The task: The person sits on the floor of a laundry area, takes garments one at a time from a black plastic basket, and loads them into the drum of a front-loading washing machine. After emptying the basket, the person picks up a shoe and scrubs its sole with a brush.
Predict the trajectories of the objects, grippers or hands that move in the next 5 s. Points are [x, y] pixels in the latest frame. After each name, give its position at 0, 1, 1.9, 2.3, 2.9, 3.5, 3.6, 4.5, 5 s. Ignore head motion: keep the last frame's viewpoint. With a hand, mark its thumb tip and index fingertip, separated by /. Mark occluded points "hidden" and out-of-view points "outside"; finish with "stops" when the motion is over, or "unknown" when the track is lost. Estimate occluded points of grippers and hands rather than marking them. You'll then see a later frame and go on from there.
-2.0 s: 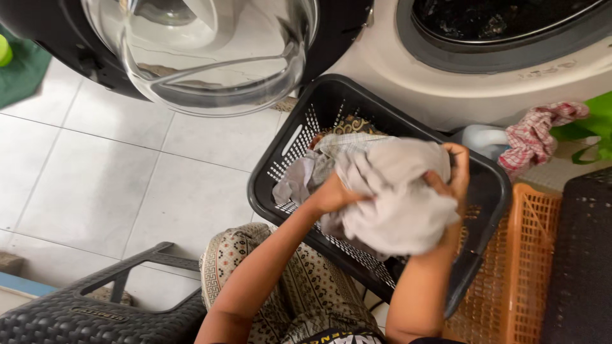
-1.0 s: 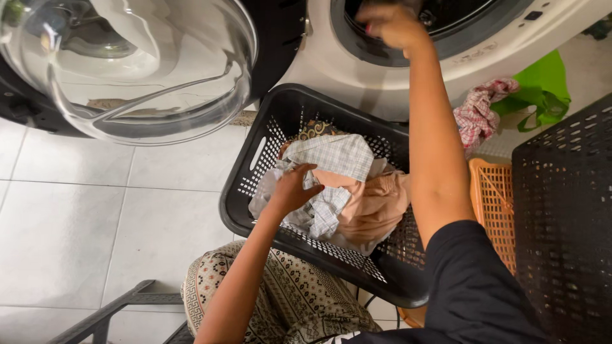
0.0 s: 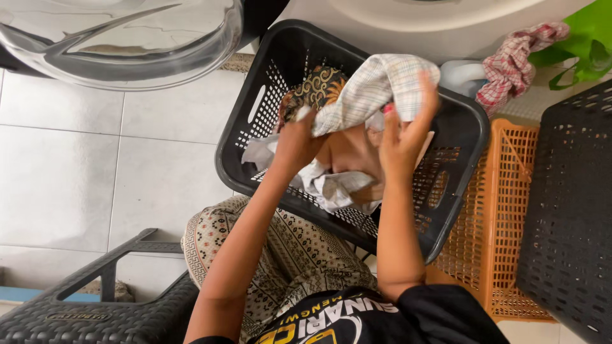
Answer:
peach garment: [352, 153] [363, 69] [343, 138] [397, 42] hidden hidden hidden outside hidden
pale checked shirt: [368, 96] [287, 117] [287, 117] [287, 117] [309, 144] [310, 78] [294, 84] [335, 159] hidden
left hand: [323, 136]/[318, 120] [323, 126]/[323, 109] [338, 136]/[328, 105] [308, 161]/[305, 121] [309, 142]/[308, 92] [285, 100]/[273, 59] [276, 103]/[264, 62] [306, 112]/[298, 103] [308, 122]/[296, 93]
right hand: [379, 111]/[410, 83] [427, 37]/[435, 13] [356, 162]/[368, 105] [427, 34]/outside [316, 147]/[324, 138] [316, 140]/[346, 79] [303, 167]/[322, 103] [335, 162]/[328, 153] outside

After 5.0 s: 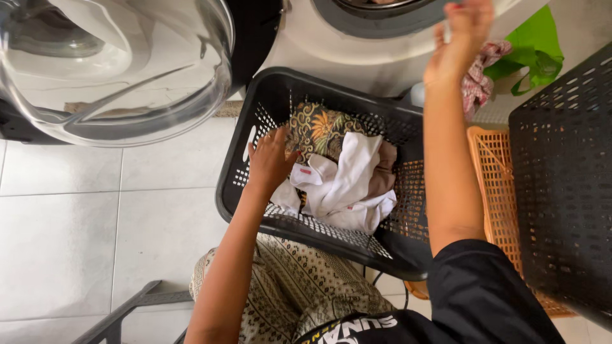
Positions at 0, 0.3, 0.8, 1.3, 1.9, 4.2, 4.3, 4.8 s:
dark batik patterned garment: [320, 132] [320, 132] [323, 138] [281, 136] [319, 159] hidden hidden hidden
taupe brown garment: [384, 170] [384, 170] [384, 170] [384, 170] [384, 170] [384, 170] [384, 170] [333, 144]
left hand: [299, 154]/[284, 129] [299, 155]/[286, 128] [313, 154]/[310, 120] [268, 124]/[233, 101] [278, 130]/[290, 117] [299, 142]/[302, 133] [297, 144]/[301, 135] [318, 177]/[302, 117]
right hand: [447, 13]/outside [323, 142]/[337, 119] [343, 124]/[345, 114] [288, 200]/[293, 176] [356, 151]/[340, 129] [359, 48]/[356, 44] [337, 93]/[333, 96] [328, 147]/[334, 140]

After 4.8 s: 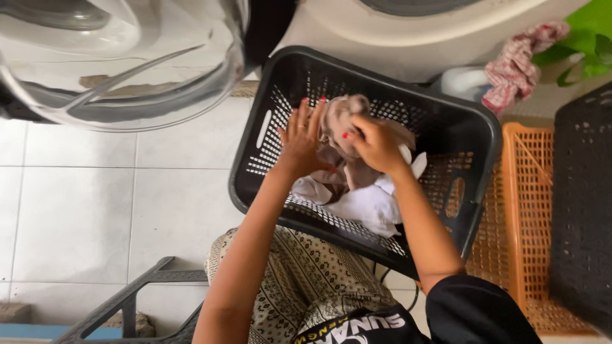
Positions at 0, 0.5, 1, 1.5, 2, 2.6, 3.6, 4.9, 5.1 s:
taupe brown garment: [352, 134] [346, 121] [320, 134] [309, 174] [265, 147] [402, 170] [356, 189] hidden hidden
pink and rust patterned garment: hidden hidden hidden [304, 137] [304, 137] [304, 137] [304, 137] [345, 145] [345, 139]
left hand: [334, 165]/[321, 101] [305, 122]/[311, 104] [290, 101]/[239, 62] [370, 144]/[349, 70] [283, 114]/[299, 89] [364, 184]/[347, 98] [293, 98]/[285, 100] [325, 141]/[317, 117] [332, 162]/[313, 107]
right hand: [346, 134]/[354, 127] [402, 126]/[425, 77] [416, 116]/[425, 100] [376, 104]/[413, 46] [323, 179]/[325, 140] [414, 156]/[435, 102] [386, 156]/[378, 147] [336, 163]/[345, 139] [325, 136]/[334, 125]

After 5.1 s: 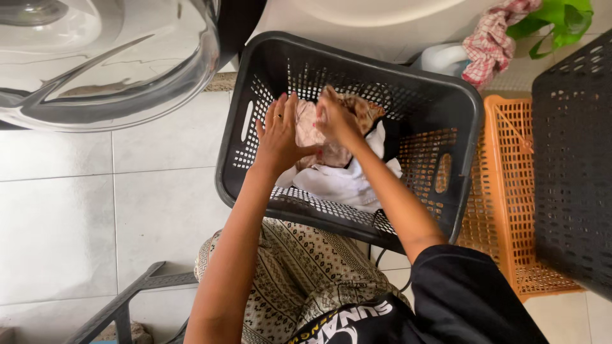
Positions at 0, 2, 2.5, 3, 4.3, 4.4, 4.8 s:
pink and rust patterned garment: [330, 124] [385, 84] hidden hidden hidden hidden hidden
bunch of white socks: [344, 182] [344, 182] [344, 182] [349, 171] [279, 97] [278, 98] [271, 80]
left hand: [318, 150]/[294, 96] [295, 114]/[285, 120] [302, 121]/[295, 107] [331, 163]/[327, 114] [279, 113]/[264, 83] [284, 115]/[272, 89] [332, 134]/[311, 112]
right hand: [309, 125]/[317, 113] [396, 53]/[383, 57] [360, 42]/[359, 29] [352, 157]/[351, 154] [355, 177]/[361, 162] [356, 184]/[357, 178] [375, 97]/[373, 97]

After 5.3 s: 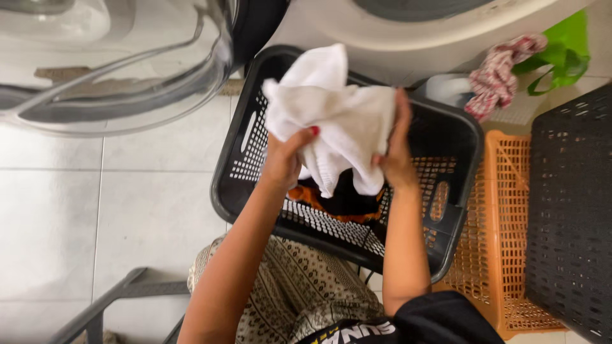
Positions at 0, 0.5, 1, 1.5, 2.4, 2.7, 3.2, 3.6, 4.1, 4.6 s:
bunch of white socks: [330, 124] outside hidden hidden hidden hidden hidden hidden hidden hidden
white sock: [283, 178] [283, 178] [283, 178] [283, 178] [276, 138] [285, 151] [314, 148] hidden hidden hidden
black garment: [346, 199] [346, 199] [346, 199] [346, 199] [346, 199] [333, 164] [367, 146] [367, 146] [338, 170] [398, 108]
left hand: [315, 135]/[309, 102] [325, 126]/[287, 87] [317, 127]/[290, 96] [297, 131]/[286, 104] [291, 144]/[277, 117] [291, 166]/[300, 133] [331, 146]/[313, 98] [310, 126]/[288, 94] [313, 143]/[300, 107] [336, 139]/[334, 128]
right hand: [359, 144]/[373, 116] [457, 7]/outside unknown

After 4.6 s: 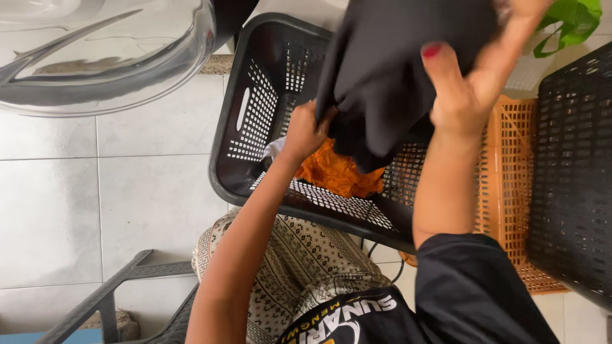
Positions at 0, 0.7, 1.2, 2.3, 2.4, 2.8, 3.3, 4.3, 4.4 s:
black garment: [397, 76] [386, 95] [366, 107] outside outside outside hidden hidden hidden
orange garment: [337, 172] [337, 172] [337, 172] [337, 172] [337, 172] [337, 172] [337, 172] [311, 65] [290, 62]
left hand: [334, 115]/[332, 103] [272, 75]/[304, 72] [303, 89]/[338, 95] [340, 106]/[324, 90] [339, 107]/[322, 89] [325, 109]/[309, 92] [304, 113]/[289, 93] [289, 95]/[288, 65] [260, 96]/[253, 57]
right hand: [420, 66]/[473, 15] [402, 119]/[407, 72] [361, 156]/[375, 122] outside outside outside [332, 84]/[331, 81] [391, 83]/[409, 60] [338, 103]/[339, 100]

